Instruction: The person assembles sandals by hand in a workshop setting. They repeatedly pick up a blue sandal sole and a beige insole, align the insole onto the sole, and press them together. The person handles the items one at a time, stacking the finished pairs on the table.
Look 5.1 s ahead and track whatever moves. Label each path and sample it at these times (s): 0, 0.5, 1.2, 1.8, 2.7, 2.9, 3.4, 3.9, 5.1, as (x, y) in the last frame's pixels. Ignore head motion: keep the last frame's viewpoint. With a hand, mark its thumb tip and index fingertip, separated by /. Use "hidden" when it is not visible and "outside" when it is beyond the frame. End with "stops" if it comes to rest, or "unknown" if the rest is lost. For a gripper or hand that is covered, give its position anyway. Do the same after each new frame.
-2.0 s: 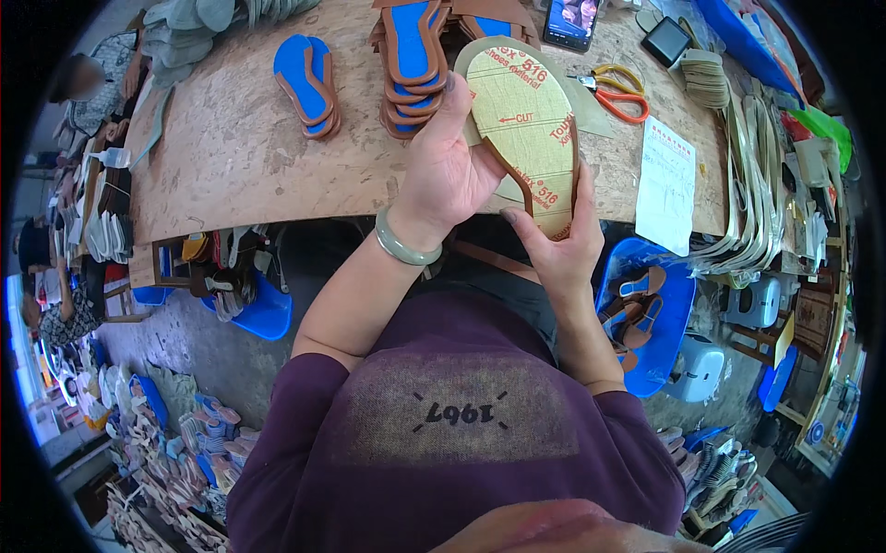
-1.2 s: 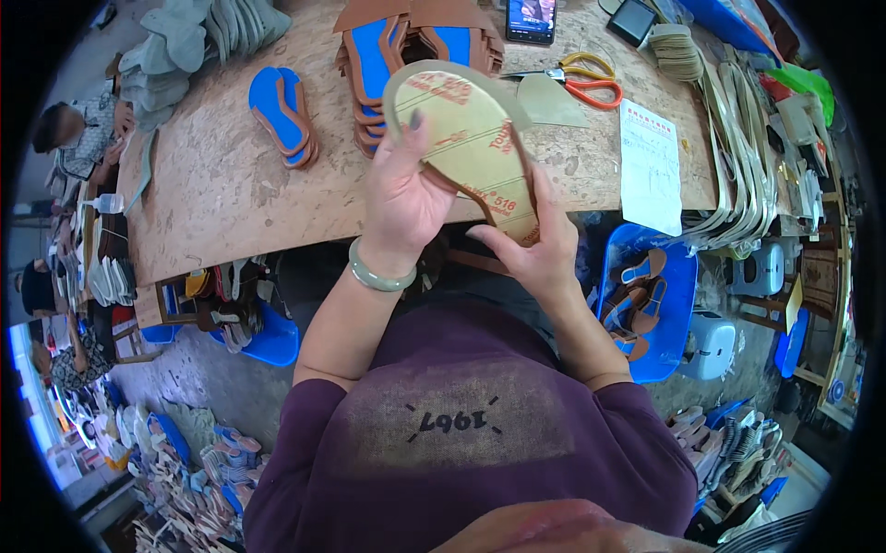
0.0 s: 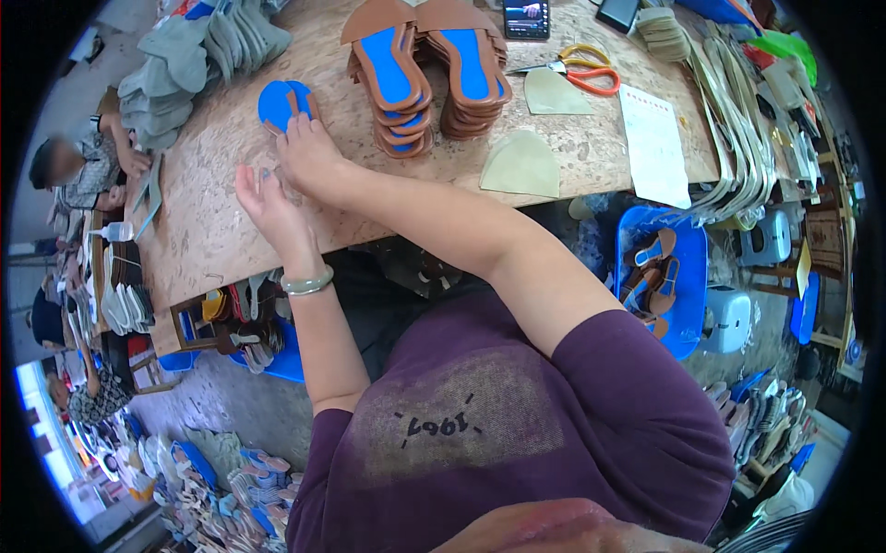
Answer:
blue and beige insole with brown edging and pen mark: (282, 108) (286, 95) (284, 113) (347, 37) (590, 87) (591, 87) (627, 84) (647, 100) (547, 160)
beige and brown half-round toe piece: (554, 94) (554, 94) (554, 94) (554, 94) (551, 90) (549, 92) (569, 100) (593, 102) (489, 123)
left hand: (268, 175)/(244, 167) (346, 267)/(331, 235) (557, 482)/(602, 491) (484, 213)/(516, 191) (548, 103)/(531, 68) (548, 105)/(526, 74) (570, 103)/(563, 91) (601, 124)/(598, 101) (464, 89)/(513, 78)
right hand: (288, 157)/(288, 137) (284, 136)/(285, 114) (276, 144)/(273, 121) (364, 56)/(353, 38) (586, 112)/(592, 88) (586, 113)/(592, 89) (619, 119)/(620, 90) (636, 132)/(633, 99) (564, 208)/(573, 164)

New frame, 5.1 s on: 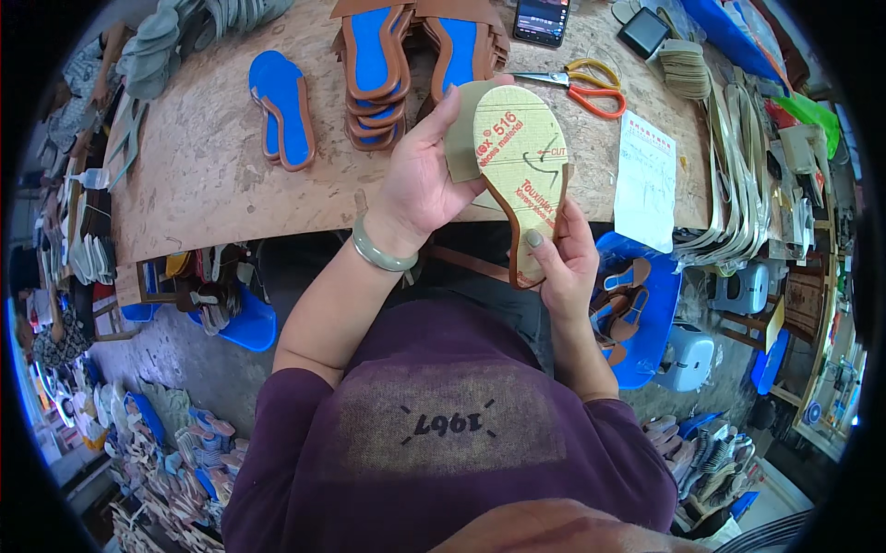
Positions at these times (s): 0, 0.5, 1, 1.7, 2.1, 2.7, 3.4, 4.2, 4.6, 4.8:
blue and beige insole with brown edging and pen mark: (526, 177) (527, 178) (512, 171) (508, 176) (501, 176) (386, 137) (344, 51) stops
blue and beige insole with brown edging: (285, 106) (285, 106) (285, 106) (285, 106) (285, 106) (285, 106) (279, 100) (652, 88) (625, 128) (630, 130)
beige and brown half-round toe piece: (471, 127) (476, 119) (503, 115) (499, 120) (497, 123) (322, 71) outside stops
beige and brown half-round toe piece: (525, 189) (525, 189) (525, 189) (525, 189) (525, 189) (525, 189) (525, 189) (497, 184) (512, 184) (510, 182)
left hand: (447, 87)/(507, 84) (448, 75)/(516, 73) (446, 77)/(507, 65) unknown
right hand: (533, 233)/(554, 187) (534, 235)/(557, 190) (520, 230)/(539, 185) (518, 231)/(536, 186) (516, 230)/(533, 188) (477, 221)/(472, 141) (276, 183)/(276, 146) (612, 148)/(641, 104) (586, 186)/(602, 147) (597, 191)/(614, 153)

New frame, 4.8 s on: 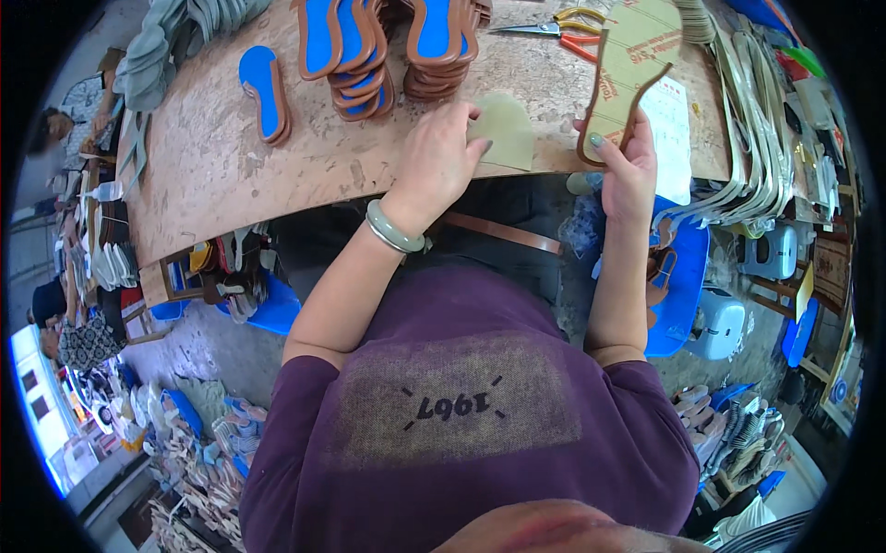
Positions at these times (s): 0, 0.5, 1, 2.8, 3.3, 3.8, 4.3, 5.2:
blue and beige insole with brown edging: (630, 72) (584, 124) (461, 147) (459, 148) (451, 146) (396, 150) outside (417, 14)
blue and beige insole with brown edging: (264, 91) (264, 91) (264, 91) (264, 91) (264, 91) (264, 91) (262, 81) (243, 102)
beige and brown half-round toe piece: (501, 133) (466, 110) (440, 85) (443, 95) (431, 95) (350, 92) outside hidden
left hand: (484, 140)/(471, 119) (426, 101)/(460, 61) (373, 86)/(429, 57) (375, 88)/(432, 70) (388, 100)/(427, 74) (302, 113)/(334, 73) (293, 108)/(261, 87) (247, 150)/(240, 132)
right hand: (600, 138)/(615, 98) (577, 202)/(566, 169) (488, 213)/(486, 182) (487, 207)/(482, 176) (482, 209)/(477, 181) (512, 220)/(472, 160) (386, 42)/(395, 1) (340, 193)/(334, 167)

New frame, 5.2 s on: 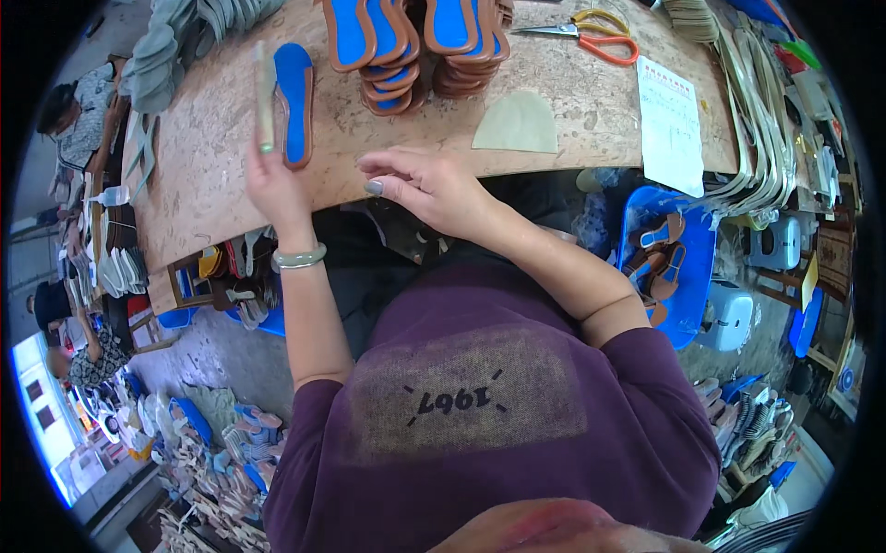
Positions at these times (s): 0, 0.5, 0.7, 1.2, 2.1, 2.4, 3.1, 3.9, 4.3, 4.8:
blue and beige insole with brown edging: (264, 97) (645, 65) (587, 81) (629, 95) (518, 138) (530, 131) (542, 142) (500, 151) stops
beige and brown half-round toe piece: (516, 124) (516, 124) (527, 118) (552, 95) (483, 70) (444, 96) (462, 109) (484, 98) stops
left hand: (269, 146)/(260, 127) (483, 140)/(467, 113) (507, 135)/(488, 115) (525, 122)/(513, 85) (445, 76)/(488, 53) (444, 72)/(483, 54) (435, 78)/(492, 65) (431, 76)/(491, 65) (436, 74)/(499, 69) (435, 70)/(502, 65)
right hand: (375, 186)/(367, 161) (597, 85)/(599, 53) (570, 104)/(570, 77) (604, 141)/(607, 104) (538, 210)/(535, 164) (540, 205)/(536, 161) (550, 212)/(541, 168) (524, 215)/(522, 173) stops

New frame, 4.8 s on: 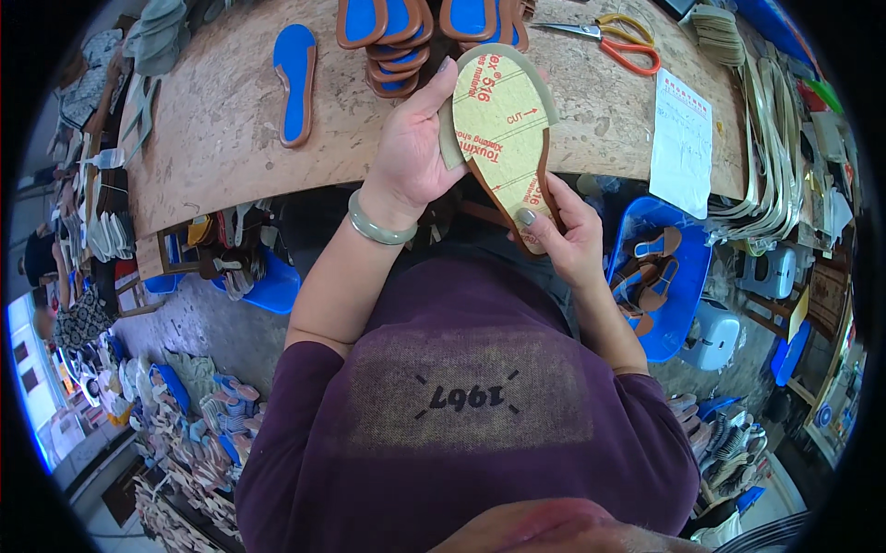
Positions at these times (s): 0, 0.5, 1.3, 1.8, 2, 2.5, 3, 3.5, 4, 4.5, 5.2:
blue and beige insole with brown edging: (504, 145) (509, 143) (502, 147) (488, 161) (490, 170) (392, 209) (390, 242) (263, 355) (300, 344) (298, 227) (371, 210)
beige and brown half-round toe piece: (496, 97) (498, 94) (496, 97) (479, 106) (468, 121) (396, 156) (383, 153) (244, 319) (277, 314) (271, 173) (355, 141)
left hand: (447, 56)/(519, 59) (444, 58)/(512, 59) (446, 64)/(513, 58) (460, 97)/(485, 69) (420, 125)/(459, 87) (334, 189)/(390, 162) (306, 213)/(378, 175) (249, 316)/(285, 281) (267, 319)/(307, 285) (273, 208)/(296, 181) (348, 184)/(382, 165)
right hand: (525, 212)/(523, 170) (525, 210)/(524, 169) (522, 215)/(520, 174) (515, 210)/(515, 165) (511, 161)/(505, 117) (459, 206)/(441, 187) (430, 256)/(431, 221) (323, 371)/(302, 349) (339, 367)/(311, 343) (315, 232)/(310, 216) (412, 197)/(409, 184)

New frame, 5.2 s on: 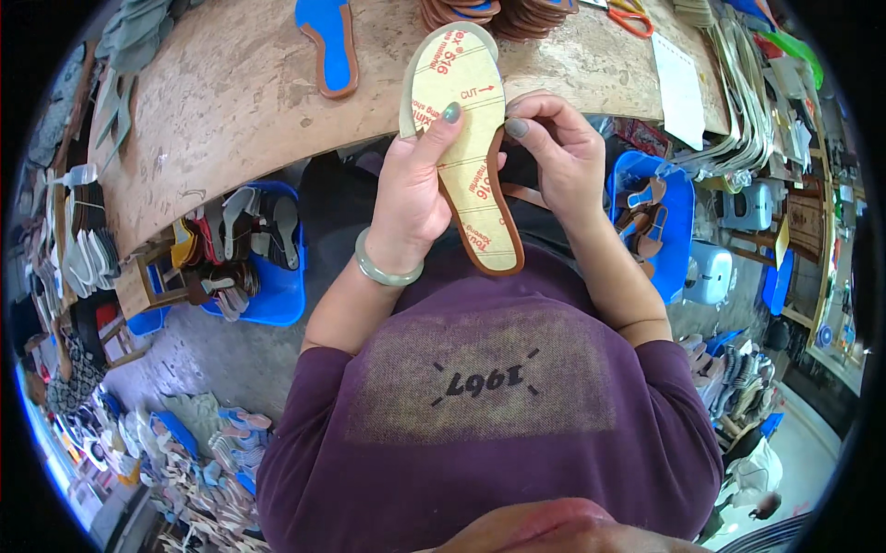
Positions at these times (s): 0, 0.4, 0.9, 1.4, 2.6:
blue and beige insole with brown edging: (468, 141) (506, 164) (518, 165) (514, 151) (462, 112)
beige and brown half-round toe piece: (450, 72) (491, 93) (509, 95) (500, 91) (439, 50)
left hand: (449, 111)/(473, 99) (495, 134)/(511, 115) (515, 147)/(524, 123) (513, 156)/(518, 123) (433, 91)/(443, 61)
right hand: (513, 125)/(510, 113) (559, 144)/(556, 135) (571, 150)/(579, 140) (566, 148)/(562, 142) (523, 205)/(500, 149)

